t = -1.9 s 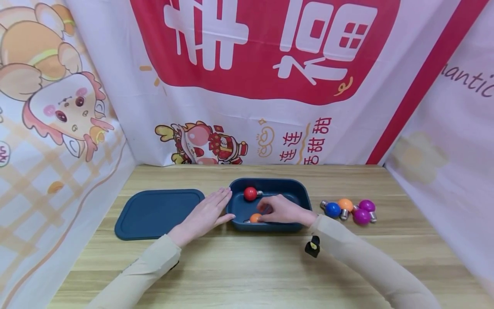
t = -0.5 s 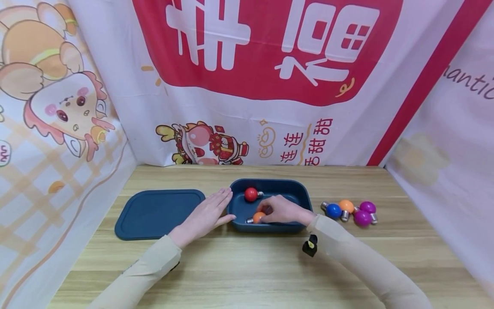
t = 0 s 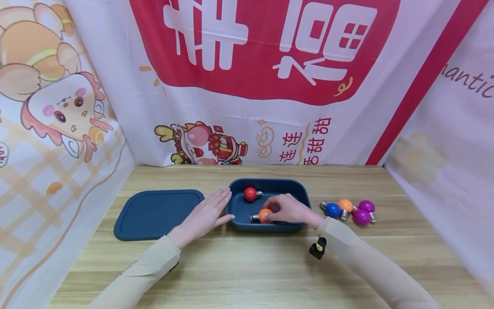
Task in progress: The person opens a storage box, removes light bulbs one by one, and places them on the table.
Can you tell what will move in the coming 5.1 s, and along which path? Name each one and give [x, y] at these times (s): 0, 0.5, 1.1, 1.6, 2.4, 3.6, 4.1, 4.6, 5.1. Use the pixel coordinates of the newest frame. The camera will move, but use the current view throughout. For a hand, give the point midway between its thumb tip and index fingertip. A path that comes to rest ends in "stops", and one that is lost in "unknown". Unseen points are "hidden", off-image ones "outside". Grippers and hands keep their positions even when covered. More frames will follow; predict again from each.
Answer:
orange light bulb: [265, 216] [273, 214] [291, 206] [310, 198] [341, 198] [380, 199] [387, 204] [386, 211] [384, 214]
right hand: [259, 213] [268, 210] [285, 202] [304, 194] [336, 194] [377, 196] [383, 202] [382, 209] [382, 212]

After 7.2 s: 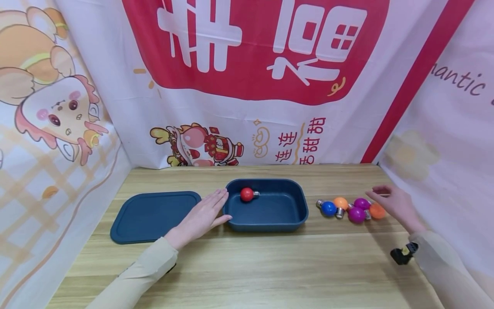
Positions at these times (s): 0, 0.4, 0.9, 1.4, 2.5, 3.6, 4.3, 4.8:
right hand: [363, 191] [346, 187] [322, 185] [299, 182] [259, 187] [243, 191] [242, 193] [242, 197]

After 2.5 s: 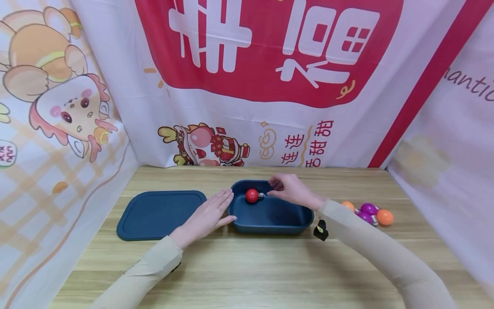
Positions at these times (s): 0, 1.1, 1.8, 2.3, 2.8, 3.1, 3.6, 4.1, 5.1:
red light bulb: [252, 196] [252, 196] [251, 195] [252, 199] [251, 204] [252, 203] [260, 201] [273, 198] [318, 179]
right hand: [264, 189] [249, 192] [247, 194] [248, 198] [246, 203] [247, 202] [255, 201] [269, 198] [312, 178]

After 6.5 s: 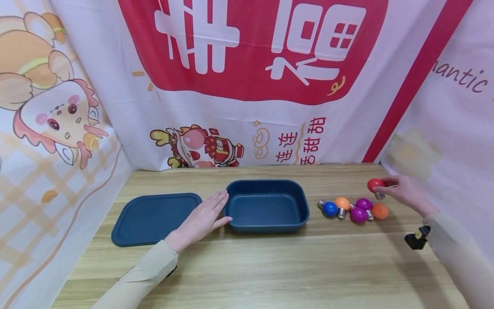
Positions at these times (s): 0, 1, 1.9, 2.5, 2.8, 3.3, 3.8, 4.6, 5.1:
red light bulb: [376, 186] [390, 201] [388, 204] [387, 203] [385, 203] [382, 201] [384, 201] [380, 200] [379, 199]
right hand: [369, 186] [387, 202] [387, 204] [388, 203] [384, 202] [382, 200] [384, 199] [379, 198] [380, 197]

